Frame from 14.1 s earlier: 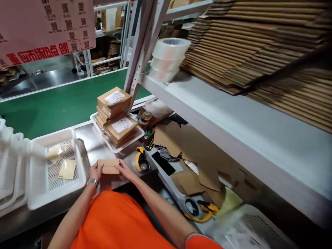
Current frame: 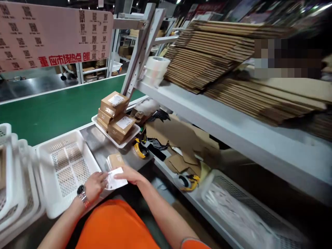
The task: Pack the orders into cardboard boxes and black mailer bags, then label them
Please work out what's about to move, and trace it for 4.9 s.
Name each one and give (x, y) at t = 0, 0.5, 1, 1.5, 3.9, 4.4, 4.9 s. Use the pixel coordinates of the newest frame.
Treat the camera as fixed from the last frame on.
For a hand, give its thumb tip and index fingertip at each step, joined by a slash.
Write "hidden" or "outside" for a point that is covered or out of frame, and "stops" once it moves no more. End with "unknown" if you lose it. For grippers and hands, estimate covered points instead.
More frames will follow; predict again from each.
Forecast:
white shipping label: (116, 178) (124, 184) (152, 178) (167, 185) hidden (123, 160) (119, 162)
left hand: (107, 184)/(110, 185) (118, 171)/(116, 177) unknown
right hand: (113, 174)/(112, 173) (127, 178)/(126, 183) (163, 184)/(157, 189) (192, 202)/(182, 202) unknown

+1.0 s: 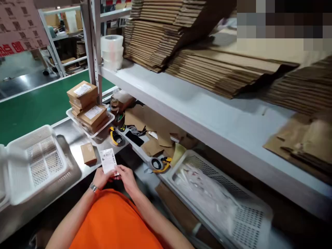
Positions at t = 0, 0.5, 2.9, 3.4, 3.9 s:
white shipping label: (108, 160) (122, 166) hidden (86, 148) (89, 150)
right hand: (115, 164)/(114, 170) (137, 178)/(133, 178) unknown

